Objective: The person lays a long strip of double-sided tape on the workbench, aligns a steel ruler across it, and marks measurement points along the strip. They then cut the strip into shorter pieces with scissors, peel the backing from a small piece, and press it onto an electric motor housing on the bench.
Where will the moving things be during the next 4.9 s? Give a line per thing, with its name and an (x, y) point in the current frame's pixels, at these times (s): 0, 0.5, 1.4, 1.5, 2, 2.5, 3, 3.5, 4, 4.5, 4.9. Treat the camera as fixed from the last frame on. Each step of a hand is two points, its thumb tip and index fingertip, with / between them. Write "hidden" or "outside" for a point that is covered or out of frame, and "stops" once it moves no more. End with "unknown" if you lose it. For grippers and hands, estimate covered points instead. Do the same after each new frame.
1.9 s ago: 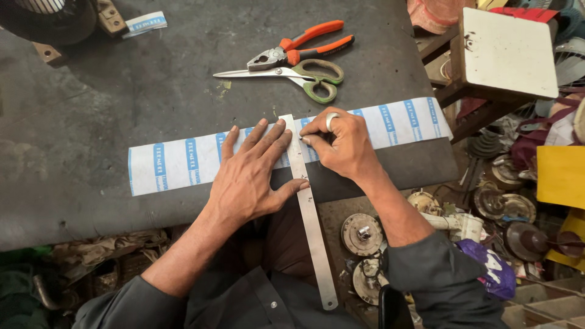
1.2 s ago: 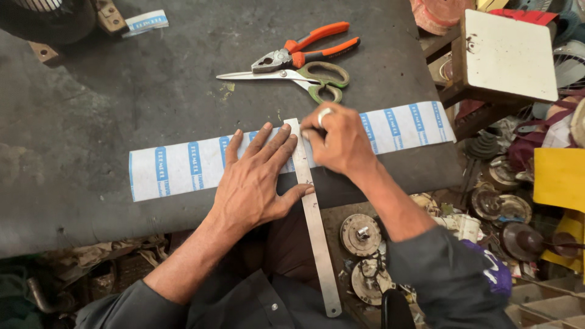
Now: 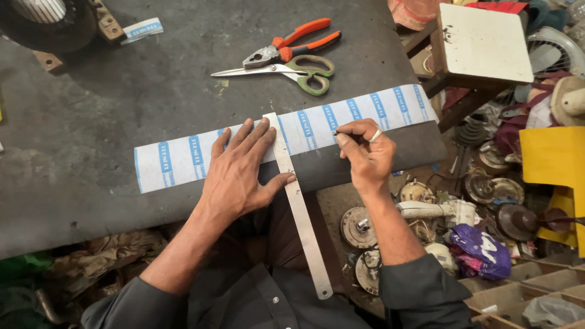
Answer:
steel ruler: (297, 205) (295, 202) (290, 197) (289, 197) (288, 198) (288, 203) (273, 207) (274, 200) (273, 199) (270, 200) (271, 206)
small dark marking tool: (335, 133) (316, 135) (281, 133) (277, 120) (273, 115) (311, 136) (308, 138) (272, 134) (266, 137) (265, 144) (270, 161)
left hand: (293, 178)/(269, 129) (290, 178)/(267, 129) (286, 175)/(265, 127) (286, 174)/(265, 127) (286, 175)/(265, 127) (285, 179)/(263, 130) (270, 182)/(247, 133) stops
right hand: (341, 137)/(341, 134) (321, 138)/(320, 133) (287, 130)/(283, 128) (281, 117)/(277, 116) (280, 115)/(276, 113) (317, 137)/(315, 134) (312, 141)/(312, 137) (279, 132)/(276, 127) (275, 137)/(268, 132) (270, 135)/(263, 135) (276, 152)/(271, 152)

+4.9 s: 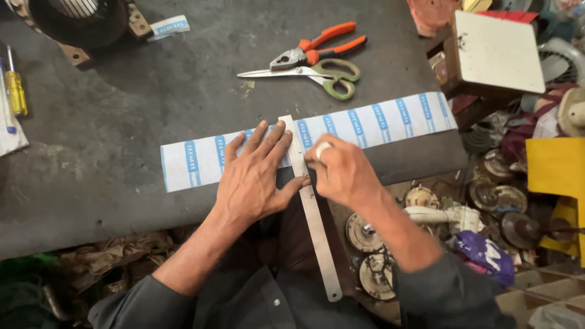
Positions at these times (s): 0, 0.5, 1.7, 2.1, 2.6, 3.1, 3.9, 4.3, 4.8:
steel ruler: (310, 207) (298, 216) (297, 207) (296, 206) (295, 204) (296, 208) (274, 224) (286, 213) (285, 211)
small dark marking tool: (306, 162) (346, 153) (290, 138) (289, 140) (288, 149) (295, 166) (341, 145) (287, 144) (277, 145)
left hand: (306, 182)/(285, 131) (294, 189)/(271, 138) (293, 182)/(273, 133) (293, 182)/(273, 133) (290, 181)/(271, 131) (291, 184)/(270, 133) (269, 196)/(247, 145) (282, 187)/(261, 135) (281, 186)/(261, 135)
right hand: (313, 153)/(308, 153) (350, 158)/(350, 153) (297, 137)/(292, 132) (298, 140)/(292, 136) (294, 142)/(291, 143) (307, 165)/(301, 163) (346, 146)/(345, 139) (294, 144)/(290, 138) (286, 146)/(280, 142)

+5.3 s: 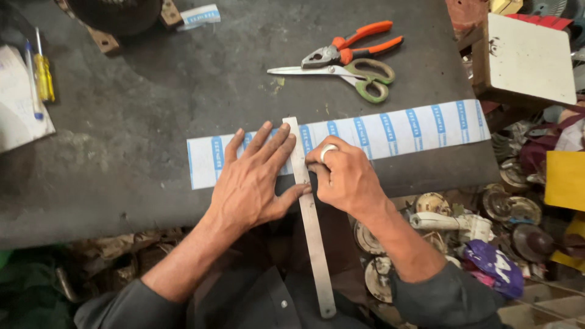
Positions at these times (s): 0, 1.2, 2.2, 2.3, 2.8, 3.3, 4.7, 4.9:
steel ruler: (309, 216) (286, 231) (294, 224) stops
small dark marking tool: (308, 165) (355, 156) (332, 155) (332, 153) (332, 158) (303, 155) (288, 131) (302, 187)
left hand: (304, 188)/(289, 134) (281, 203)/(260, 148) (291, 197)/(272, 143) (291, 196)/(272, 141) stops
right hand: (315, 155)/(307, 153) (360, 160)/(360, 153) (339, 157)/(337, 152) (338, 156)/(336, 150) (340, 160)/(339, 155) (310, 153)/(308, 150) (293, 135)/(293, 131) (315, 189)/(307, 186)

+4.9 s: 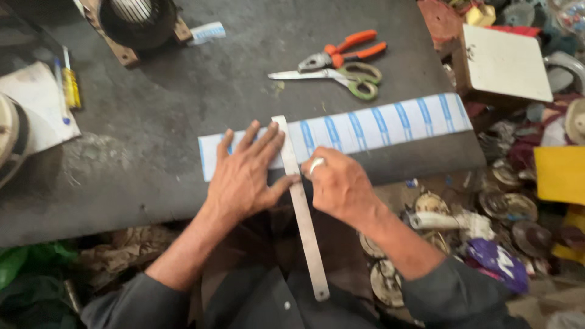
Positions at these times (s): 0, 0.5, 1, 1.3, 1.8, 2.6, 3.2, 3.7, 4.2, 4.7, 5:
steel ruler: (300, 207) (283, 214) (283, 216) (289, 212) (289, 211) (289, 210) (279, 217) (268, 222) (276, 216) (274, 213) (274, 211)
small dark marking tool: (303, 172) (372, 141) (360, 148) (296, 143) (284, 145) (279, 130) (335, 155) (330, 156) (275, 145) (271, 150) (267, 134)
left hand: (296, 179)/(277, 131) (279, 186)/(256, 140) (279, 188)/(258, 139) (286, 185)/(267, 135) (287, 185)/(268, 136) (285, 184)/(268, 137) (274, 187)/(256, 139) (265, 193)/(246, 143) (273, 188)/(254, 137) stops
right hand: (314, 173)/(307, 172) (378, 146)/(375, 137) (363, 150)/(362, 142) (302, 146)/(300, 139) (289, 143)/(286, 138) (281, 133)/(280, 129) (339, 155)/(338, 151) (333, 158)/(331, 151) (279, 145)/(278, 140) (278, 149)/(273, 143) (269, 130)/(266, 128)

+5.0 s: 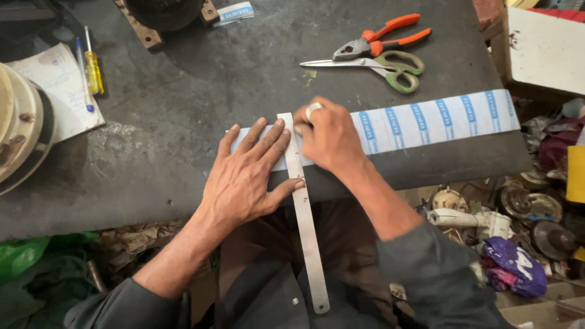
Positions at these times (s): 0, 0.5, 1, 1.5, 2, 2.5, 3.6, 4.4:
steel ruler: (303, 211) (305, 212) (295, 220) (291, 223) (289, 222) (291, 221) stops
small dark marking tool: (296, 128) (295, 127) (384, 165) (354, 196) (294, 256) (312, 222) (289, 149) (283, 121)
left hand: (301, 185)/(284, 131) (302, 185)/(284, 133) (285, 191)/(268, 137) (283, 194)/(266, 138) (280, 191)/(264, 136) (284, 190)/(269, 136) (288, 190)/(273, 136) (288, 190)/(274, 137)
right hand: (298, 124)/(296, 121) (297, 123)/(299, 122) (389, 166)/(388, 160) (363, 197)/(357, 192) (302, 256)/(297, 255) (319, 227)/(315, 222) (298, 146)/(291, 140) (288, 124)/(286, 122)

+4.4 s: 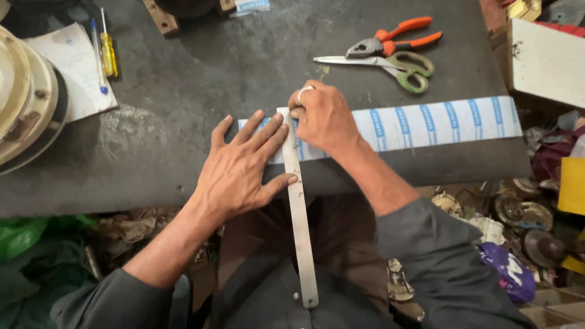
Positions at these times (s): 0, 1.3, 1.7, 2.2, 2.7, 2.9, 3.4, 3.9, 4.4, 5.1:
steel ruler: (297, 206) (281, 214) (278, 211) (282, 213) (280, 212) (281, 210) (284, 215) (283, 211) (281, 207) (284, 212)
small dark marking tool: (292, 112) (298, 233) (321, 190) (323, 153) (326, 144) (320, 148) (290, 140) (285, 145) (284, 147) (294, 211)
left hand: (295, 179)/(283, 127) (278, 184)/(264, 128) (276, 184)/(262, 128) (278, 184)/(264, 128) stops
right hand: (296, 115)/(294, 113) (307, 236)/(303, 230) (330, 194)/(325, 189) (330, 154)/(328, 150) (330, 147)/(327, 139) (324, 150)/(320, 142) (298, 138)/(293, 133) (293, 145)/(288, 139) (288, 140)/(283, 139) (303, 213)/(300, 208)

